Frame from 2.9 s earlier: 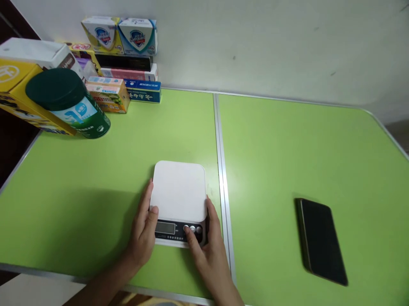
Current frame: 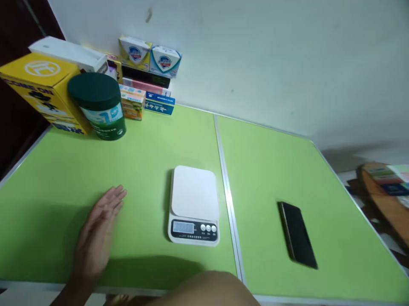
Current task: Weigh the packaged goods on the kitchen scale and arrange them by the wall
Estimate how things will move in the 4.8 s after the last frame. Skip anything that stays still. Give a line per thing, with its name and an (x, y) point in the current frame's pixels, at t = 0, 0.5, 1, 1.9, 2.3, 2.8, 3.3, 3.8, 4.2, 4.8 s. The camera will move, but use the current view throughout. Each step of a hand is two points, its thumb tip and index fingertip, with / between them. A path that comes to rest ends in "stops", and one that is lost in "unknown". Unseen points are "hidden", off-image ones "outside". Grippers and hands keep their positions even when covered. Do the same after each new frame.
green lidded canister: (100, 106) (100, 106) (108, 111) (224, 182) (205, 175) (294, 160) (351, 143) (332, 126) (329, 123) (310, 128)
left hand: (112, 206)/(117, 189) (114, 170)/(109, 147) (104, 138)/(91, 112) (215, 206)/(203, 149) (202, 209)/(187, 168) (328, 188)/(303, 144) (319, 163)/(324, 150) (308, 152)/(310, 141) (309, 150)/(308, 141) (268, 199)/(255, 198)

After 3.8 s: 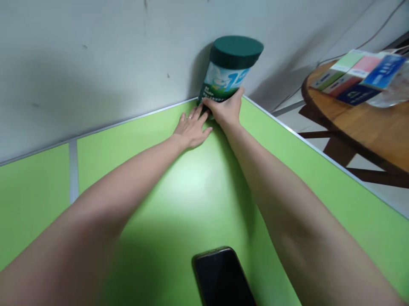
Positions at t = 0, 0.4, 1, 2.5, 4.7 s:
green lidded canister: (229, 72) (225, 70) (219, 80) stops
yellow COME ON box: outside outside outside hidden (181, 104)
left hand: (209, 129)/(208, 111) (208, 127)/(205, 113) outside outside (182, 133)/(153, 84)
right hand: (206, 99)/(230, 81) (202, 106)/(223, 84) outside unknown

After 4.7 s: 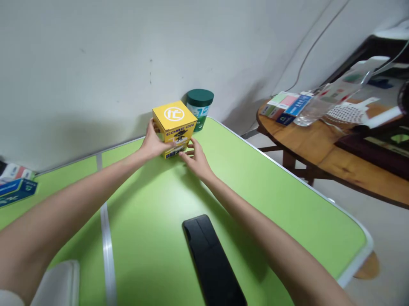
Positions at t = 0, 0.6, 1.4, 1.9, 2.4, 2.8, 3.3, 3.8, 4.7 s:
yellow COME ON box: (174, 128) (178, 113) (184, 118) stops
small orange and pink pack: outside outside outside outside outside outside (25, 285) outside (120, 186)
left hand: (175, 145)/(158, 119) (177, 135)/(168, 123) (117, 235)/(133, 208) outside outside outside outside outside (100, 214)/(95, 186)
right hand: (180, 152)/(188, 137) (180, 140)/(185, 126) (111, 250)/(104, 251) outside outside outside outside outside (124, 201)/(128, 184)

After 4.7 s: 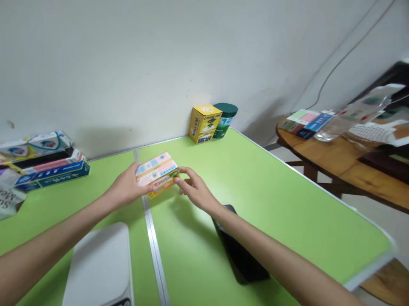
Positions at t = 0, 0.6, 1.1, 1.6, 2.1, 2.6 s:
small orange and pink pack: (157, 173) (185, 131) (185, 133) stops
white Super Meal box: (9, 197) (9, 197) (9, 197) (9, 197) (9, 197) outside
left hand: (157, 185)/(148, 167) (185, 137)/(178, 125) (176, 146)/(175, 136) (133, 237)/(114, 248) (9, 225)/(11, 226) outside
right hand: (173, 179)/(171, 169) (186, 145)/(188, 132) (183, 149)/(183, 138) (124, 236)/(127, 244) (20, 225)/(28, 215) outside/(11, 185)

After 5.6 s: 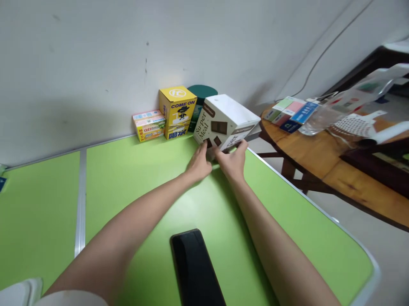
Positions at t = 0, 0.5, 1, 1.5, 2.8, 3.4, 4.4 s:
blue toothpaste box: (3, 184) (3, 184) (3, 184) (3, 184) outside outside (109, 189)
left hand: (209, 164)/(206, 141) (211, 169)/(210, 144) (138, 202)/(152, 180) outside outside outside (62, 211)/(71, 192)
right hand: (214, 147)/(233, 138) (210, 146)/(233, 133) (185, 164)/(190, 154) outside outside/(11, 289) outside/(32, 300) (151, 186)/(142, 170)

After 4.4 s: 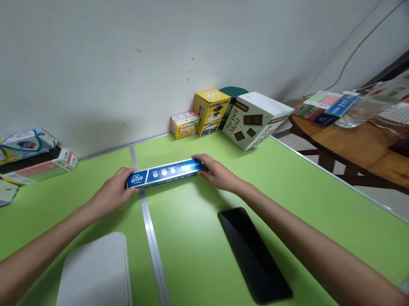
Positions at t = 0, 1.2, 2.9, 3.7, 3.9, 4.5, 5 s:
blue toothpaste box: (166, 173) (249, 156) (244, 145) stops
white and blue soap box: (31, 143) (31, 143) (31, 143) (31, 143) (37, 149) (62, 206) (75, 287)
left hand: (138, 185)/(138, 173) (234, 158)/(226, 142) outside outside/(9, 158) (15, 168)/(17, 146) (50, 219)/(58, 199) outside/(64, 262)
right hand: (198, 171)/(189, 158) (264, 169)/(275, 164) outside (49, 157)/(50, 140) (49, 149)/(44, 138) (70, 207)/(73, 196) (94, 299)/(90, 256)

